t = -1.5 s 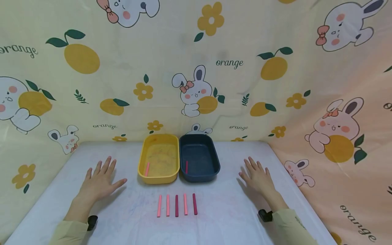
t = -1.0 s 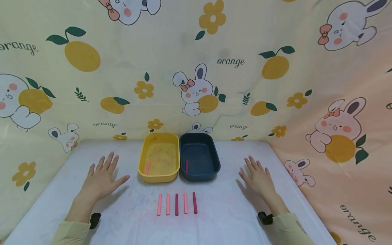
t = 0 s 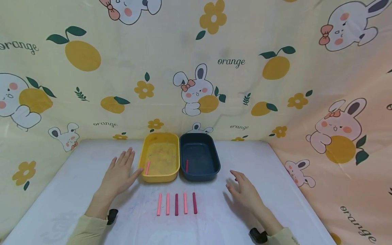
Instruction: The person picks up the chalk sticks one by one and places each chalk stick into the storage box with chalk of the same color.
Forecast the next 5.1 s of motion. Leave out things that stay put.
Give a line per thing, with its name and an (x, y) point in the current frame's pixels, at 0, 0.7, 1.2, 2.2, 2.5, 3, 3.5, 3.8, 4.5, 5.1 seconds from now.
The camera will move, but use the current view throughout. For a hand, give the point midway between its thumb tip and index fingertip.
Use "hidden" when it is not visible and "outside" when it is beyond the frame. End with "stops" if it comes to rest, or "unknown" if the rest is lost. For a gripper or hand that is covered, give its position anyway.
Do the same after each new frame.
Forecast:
dark red chalk stick: (195, 203) (195, 203) (195, 203) (195, 204) (194, 204) (194, 204) (195, 197) (197, 189) (200, 172) (199, 161)
left hand: (142, 160) (151, 163) unknown
right hand: (232, 178) (210, 191) (200, 194) (196, 198) (196, 198) (196, 197) (197, 191) (199, 183) (204, 165) (203, 156)

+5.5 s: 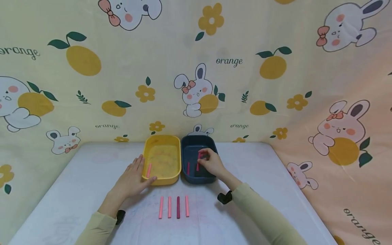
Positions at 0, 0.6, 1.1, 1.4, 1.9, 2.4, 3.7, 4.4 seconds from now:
dark red chalk stick: (198, 161) (196, 163) (194, 166) (193, 167) (193, 169) stops
right hand: (202, 156) (198, 158) (197, 163) (196, 163) (196, 165) (196, 164) (195, 171) (186, 196)

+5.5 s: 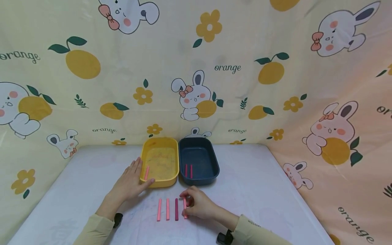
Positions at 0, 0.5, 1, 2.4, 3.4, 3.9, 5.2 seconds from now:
pink chalk stick: (185, 208) (185, 207) (184, 206) (179, 178) (161, 166) (155, 174) (150, 175)
right hand: (184, 205) (184, 203) (185, 201) (182, 169) (164, 159) (157, 164) (154, 168)

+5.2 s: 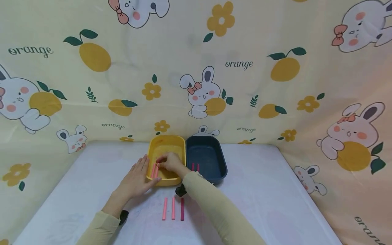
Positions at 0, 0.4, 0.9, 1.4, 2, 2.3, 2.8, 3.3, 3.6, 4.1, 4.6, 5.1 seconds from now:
right hand: (161, 164) (161, 164) (161, 164) (162, 160) (167, 157) (172, 160) (181, 179) (184, 200) (183, 207) stops

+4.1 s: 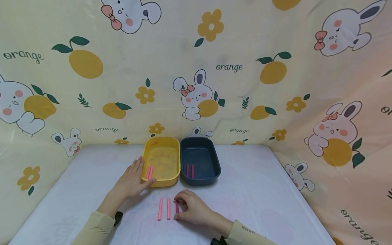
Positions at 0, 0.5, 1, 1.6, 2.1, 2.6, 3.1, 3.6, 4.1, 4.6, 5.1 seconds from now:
dark red chalk stick: (177, 208) (177, 209) (177, 211) (180, 206) (185, 192) (192, 176) (196, 166) (197, 163) (197, 164) (196, 168) (197, 170)
right hand: (177, 209) (177, 207) (177, 207) (181, 201) (188, 185) (195, 169) (199, 159) (200, 157) (200, 158) (198, 163) (199, 165)

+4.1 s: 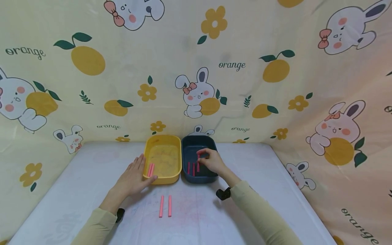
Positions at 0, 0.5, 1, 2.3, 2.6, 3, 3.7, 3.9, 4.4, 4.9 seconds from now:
right hand: (201, 157) (199, 161) (201, 163) (201, 162) (199, 160) (193, 160) (180, 180) (178, 187) (171, 202) (170, 205)

